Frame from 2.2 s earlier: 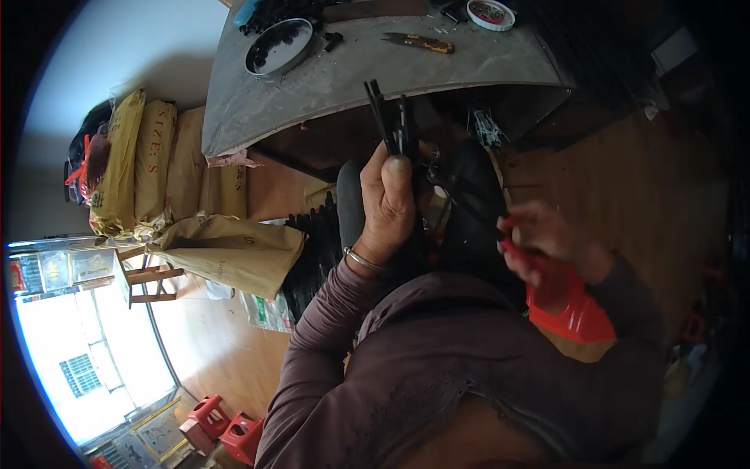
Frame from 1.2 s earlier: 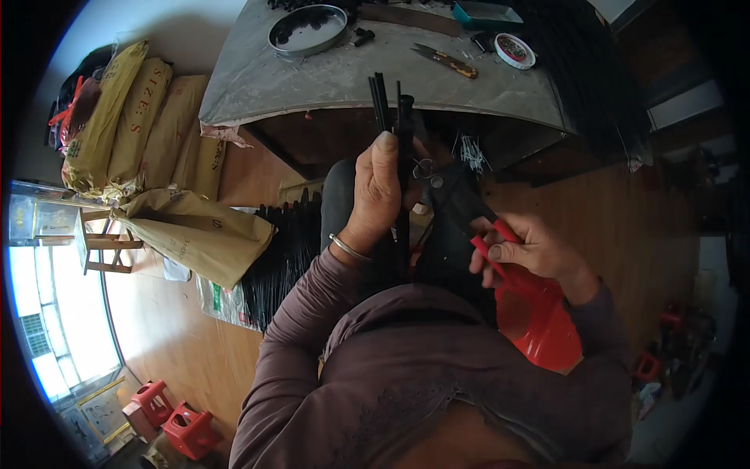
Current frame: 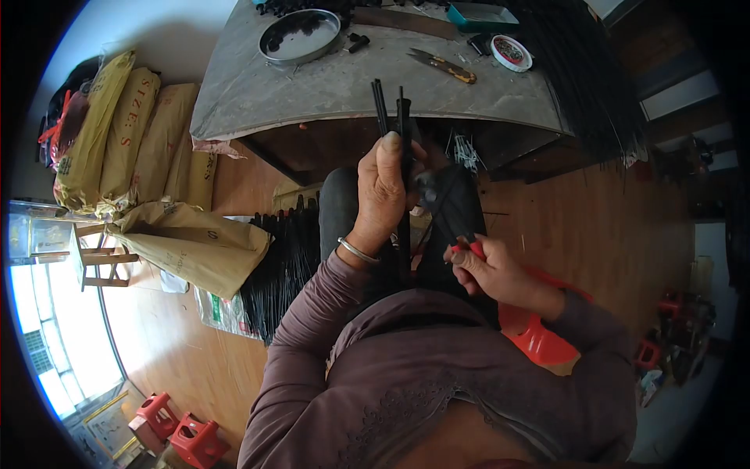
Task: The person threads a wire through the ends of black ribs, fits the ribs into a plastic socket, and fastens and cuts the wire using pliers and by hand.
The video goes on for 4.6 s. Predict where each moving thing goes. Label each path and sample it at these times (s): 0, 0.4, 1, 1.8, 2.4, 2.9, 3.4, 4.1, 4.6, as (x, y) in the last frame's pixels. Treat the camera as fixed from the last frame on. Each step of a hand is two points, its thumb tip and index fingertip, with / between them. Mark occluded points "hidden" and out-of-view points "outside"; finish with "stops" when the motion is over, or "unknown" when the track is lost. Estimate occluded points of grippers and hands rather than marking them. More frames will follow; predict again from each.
red-handled end-cutting pliers: (455, 232) (523, 143) (517, 40) (540, 33) (466, 126) (457, 119) (450, 148) (447, 148) (453, 148)
bundle of black umbrella ribs: (402, 147) (401, 150) (406, 142) (418, 150) (406, 158) (412, 162) (390, 170) (389, 165) (394, 165)
left hand: (389, 131)/(421, 156) (375, 121)/(418, 164) (381, 112)/(418, 144) (397, 123)/(431, 145) (386, 157)/(424, 144) (405, 167)/(428, 170) (364, 154)/(409, 145) (363, 153)/(410, 148) (375, 154)/(412, 154)
right hand: (457, 251)/(453, 263) (518, 155)/(521, 143) (520, 49)/(526, 48) (521, 30)/(523, 47) (433, 134)/(420, 148) (427, 118)/(419, 128) (419, 162)/(412, 171) (413, 168)/(407, 172) (416, 168)/(410, 173)

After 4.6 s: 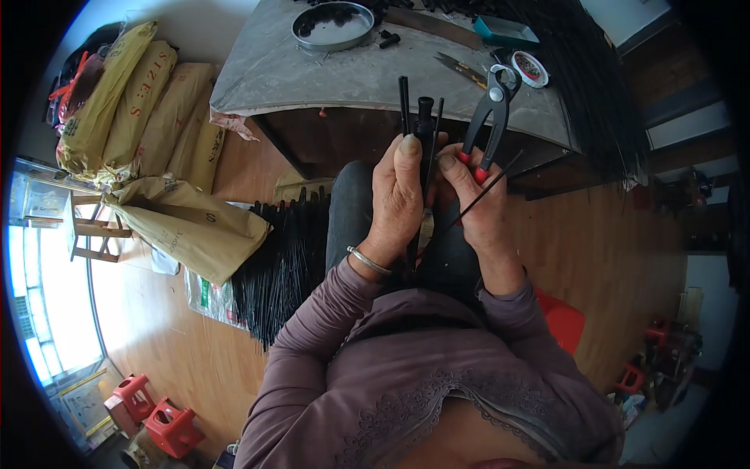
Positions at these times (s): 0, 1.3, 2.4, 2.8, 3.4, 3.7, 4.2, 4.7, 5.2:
red-handled end-cutting pliers: (480, 143) (510, 236) (505, 237) (490, 233) (487, 231) (493, 237) (497, 240) (525, 248) (510, 204)
bundle of black umbrella ribs: (424, 152) (452, 155) (451, 155) (448, 156) (440, 155) (439, 157) (446, 157) (459, 167) (447, 159)
left hand: (411, 137)/(441, 145) (435, 129)/(467, 173) (437, 129)/(466, 169) (435, 132)/(463, 167) (424, 132)/(459, 168) (425, 129)/(458, 164) (428, 134)/(464, 170) (447, 144)/(478, 177) (434, 127)/(470, 165)
right hand: (444, 158)/(437, 162) (508, 257)/(490, 249) (503, 261)/(477, 248) (483, 258)/(468, 241) (486, 246)/(478, 225) (498, 257)/(470, 247) (501, 256)/(479, 242) (536, 261)/(505, 256) (524, 226)/(521, 216)

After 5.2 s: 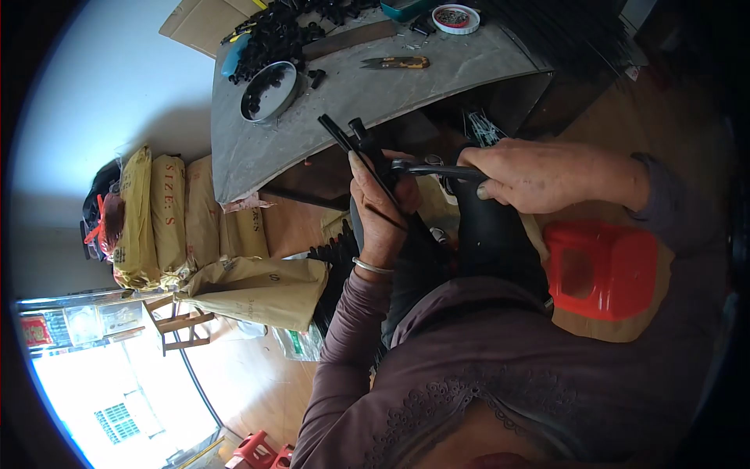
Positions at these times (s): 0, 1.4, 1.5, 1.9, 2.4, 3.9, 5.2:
red-handled end-cutting pliers: (471, 174) (412, 83) (409, 82) (422, 82) stops
bundle of black umbrella ribs: (377, 170) (344, 153) (332, 151) (280, 165) (509, 152) (403, 177) (401, 188)
thin metal wire: hidden hidden hidden hidden (612, 86) (367, 122) (373, 140)
left hand: (346, 153)/(408, 160) (317, 134)/(351, 141) (288, 130)/(329, 135) (114, 198)/(155, 175) (378, 191)/(411, 184) (382, 144)/(385, 119) (353, 158)/(366, 141)
right hand: (485, 192)/(482, 182) (410, 100)/(416, 77) (408, 93)/(414, 71) (433, 268)/(410, 256) (593, 97)/(582, 107) (401, 149)/(393, 148) (389, 141)/(379, 132)

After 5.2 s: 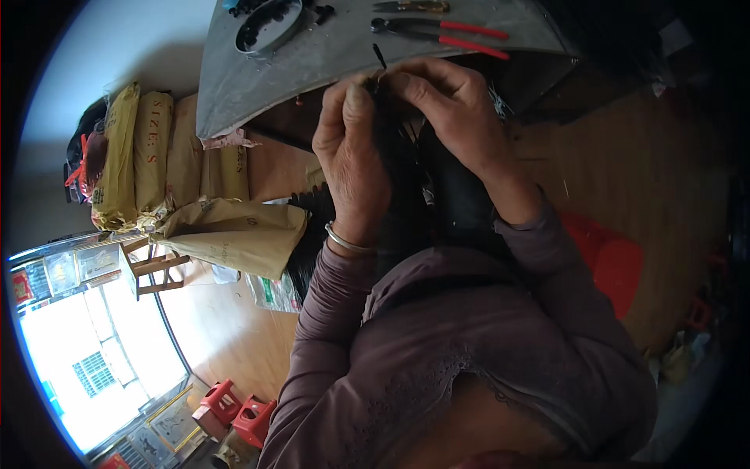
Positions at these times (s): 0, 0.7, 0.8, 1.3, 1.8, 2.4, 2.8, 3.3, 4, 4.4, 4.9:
bundle of black umbrella ribs: (401, 135) (428, 141) (431, 143) (424, 139) (413, 141) (423, 137) (427, 139) (423, 139) (434, 136) (500, 108) (509, 152)
thin metal wire: (377, 75) (413, 87) (413, 83) (406, 83) (416, 83) (441, 79) (441, 80) (447, 80) (446, 83) (540, 33) (586, 59)
left hand: (351, 92)/(368, 77) (366, 91)/(382, 75) (368, 89)/(384, 75) (376, 91)/(392, 81) (381, 98)/(404, 92) (414, 93)/(410, 89) (414, 88)/(412, 89) (415, 67)/(421, 75) (409, 53)/(417, 64) (379, 95)/(384, 89) (444, 125)/(434, 100)
right hand: (396, 79)/(386, 69) (392, 107)/(396, 100) (394, 105)/(399, 99) (412, 84)/(404, 83) (425, 79)/(414, 82) (451, 82)/(436, 78) (438, 94)/(429, 77) (429, 98)/(427, 80) (427, 93)/(432, 75) (561, 67)/(538, 48) (618, 143)/(611, 121)

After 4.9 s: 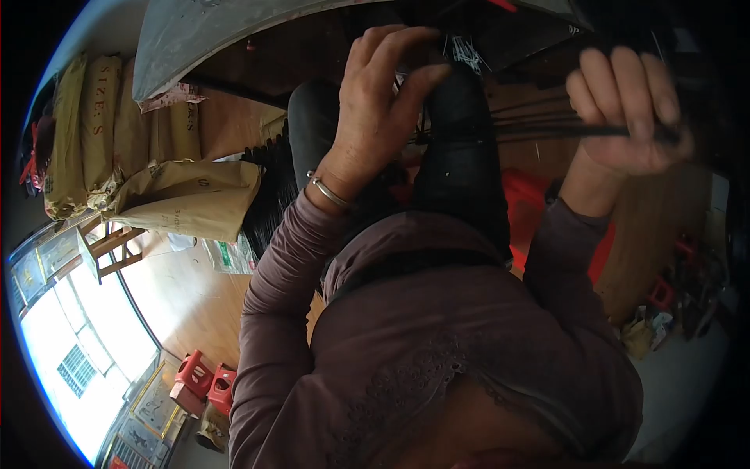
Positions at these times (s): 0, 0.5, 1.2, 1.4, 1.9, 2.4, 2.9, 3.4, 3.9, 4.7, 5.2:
bundle of black umbrella ribs: (533, 123) (529, 145) (514, 163) (510, 162) (533, 151) (528, 146) (525, 150) (519, 155) (559, 118) (542, 95) (542, 101)
thin metal wire: (656, 47) hidden hidden hidden hidden hidden hidden hidden (648, 57) (610, 33) (617, 41)
left hand: (437, 74)/(427, 40) (395, 93)/(398, 81) (367, 204)/(372, 191) (389, 225)/(390, 210) (488, 269)/(512, 259) (528, 274)/(548, 263) (529, 271)/(553, 260) (533, 268)/(557, 255) (517, 134)/(530, 112) (487, 103)/(496, 83) (490, 106)/(495, 86)
right hand: (671, 154)/(671, 127) (661, 273)/(660, 269) (642, 313)/(634, 311) (641, 318)/(631, 315) (681, 271)/(678, 272) (695, 183)/(689, 216) (698, 209)/(690, 210) (692, 199)/(688, 188) (673, 127)/(656, 125) (603, 40)/(592, 49) (604, 48)/(595, 56)

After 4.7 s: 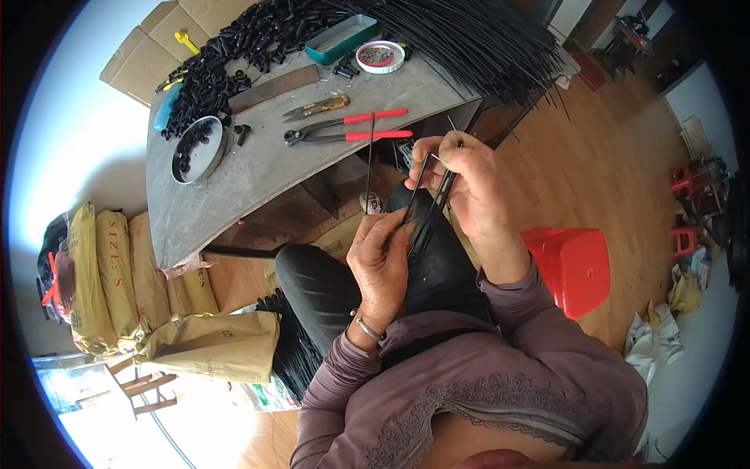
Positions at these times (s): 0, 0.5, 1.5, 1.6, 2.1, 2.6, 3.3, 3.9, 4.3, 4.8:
bundle of black umbrella ribs: (431, 211) (432, 215) (418, 258) (414, 262) (429, 235) (439, 250) (417, 213) (422, 221) (423, 225) (392, 226)
thin metal wire: (451, 136) (457, 138) (451, 177) (450, 177) (542, 138) (530, 155) (434, 134) (440, 140) (444, 143) (401, 175)
left hand: (406, 230)/(405, 214) (409, 231)/(405, 217) (386, 225)/(375, 202) (381, 223)/(374, 203) (359, 309)/(363, 297) (451, 349)/(463, 330) (398, 222)/(396, 205) (399, 226)/(397, 208) (400, 230)/(398, 213) (402, 228)/(391, 206)
right hand: (447, 148)/(444, 160) (449, 154)/(447, 165) (496, 225)/(476, 226) (502, 231)/(479, 232) (565, 212)/(561, 196) (559, 233)/(548, 220) (432, 161)/(430, 168) (431, 165)/(429, 173) (433, 171)/(429, 178) (399, 185)/(383, 189)

